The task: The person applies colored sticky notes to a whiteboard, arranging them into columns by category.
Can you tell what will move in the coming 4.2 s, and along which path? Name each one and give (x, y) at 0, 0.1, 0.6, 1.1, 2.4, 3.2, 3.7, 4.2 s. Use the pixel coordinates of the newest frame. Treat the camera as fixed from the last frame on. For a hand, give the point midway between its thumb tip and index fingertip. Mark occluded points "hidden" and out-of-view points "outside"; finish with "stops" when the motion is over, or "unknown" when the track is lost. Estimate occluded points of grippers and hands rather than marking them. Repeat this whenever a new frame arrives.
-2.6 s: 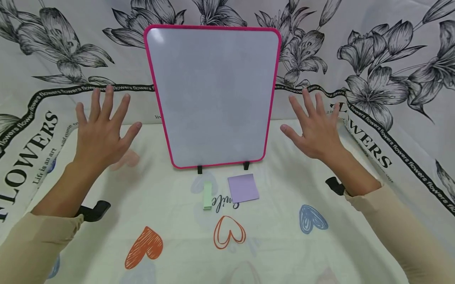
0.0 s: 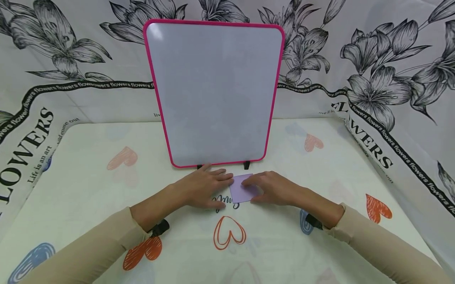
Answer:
purple square sticky note: (242, 189) (242, 189) (242, 189) (242, 187) (240, 182) (240, 181) (242, 180) (243, 174)
left hand: (224, 194) (224, 194) (224, 194) (224, 195) (218, 201) (225, 209) stops
right hand: (242, 194) (243, 194) (242, 195) (243, 196) (244, 185) (244, 183) (245, 181) (247, 174)

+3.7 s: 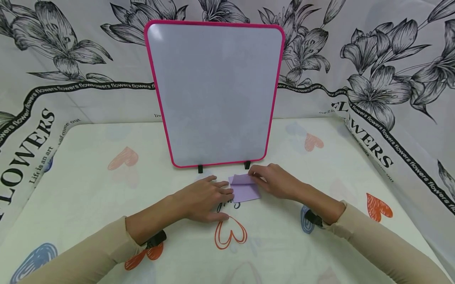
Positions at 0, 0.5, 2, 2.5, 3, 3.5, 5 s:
purple square sticky note: (243, 180) (243, 174) (244, 143) (244, 119) (245, 94) (247, 81) (248, 76)
left hand: (226, 208) (225, 208) (226, 210) (226, 211) (227, 208) (223, 147) (226, 82)
right hand: (246, 181) (248, 174) (252, 144) (254, 124) (255, 100) (254, 88) (253, 85)

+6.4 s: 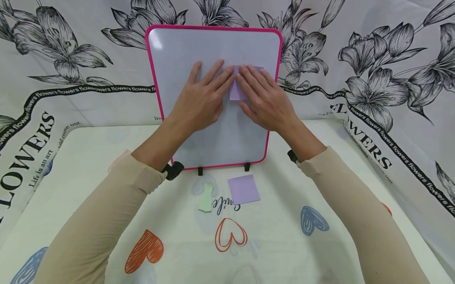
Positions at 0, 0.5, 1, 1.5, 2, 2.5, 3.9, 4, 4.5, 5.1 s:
right hand: (234, 88) (251, 87) (251, 87) (250, 98) (244, 138) (245, 181) (250, 195) (250, 195) (248, 194) (250, 189)

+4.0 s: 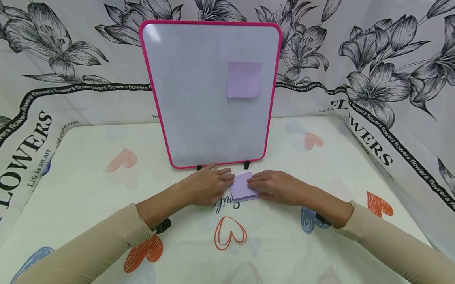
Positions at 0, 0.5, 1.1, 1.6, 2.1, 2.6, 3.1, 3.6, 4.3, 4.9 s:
purple square sticky note: (242, 186) (242, 185) (242, 182) (242, 180) (242, 171) (241, 147) (241, 123) (243, 115) (244, 116) (244, 119)
left hand: (225, 188) (225, 189) (224, 188) (223, 189) (223, 189) (224, 188) (224, 189) (226, 159) (217, 121) (221, 122)
right hand: (249, 193) (248, 192) (249, 188) (251, 179) (251, 167) (249, 149) (250, 127) (252, 121) (252, 123) (251, 126)

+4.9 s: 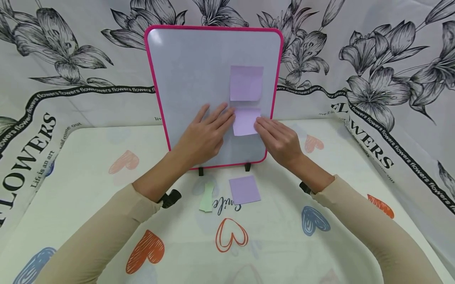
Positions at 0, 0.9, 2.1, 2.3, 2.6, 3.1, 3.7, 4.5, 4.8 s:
right hand: (252, 128) (236, 130) (252, 127) unknown

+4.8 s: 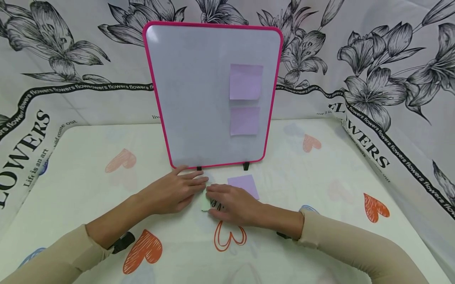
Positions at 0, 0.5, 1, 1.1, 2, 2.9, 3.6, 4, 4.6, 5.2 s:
left hand: (194, 192) (193, 194) (193, 194) (193, 193) (193, 193) (190, 199) (191, 204) (191, 204) (192, 205) (195, 214)

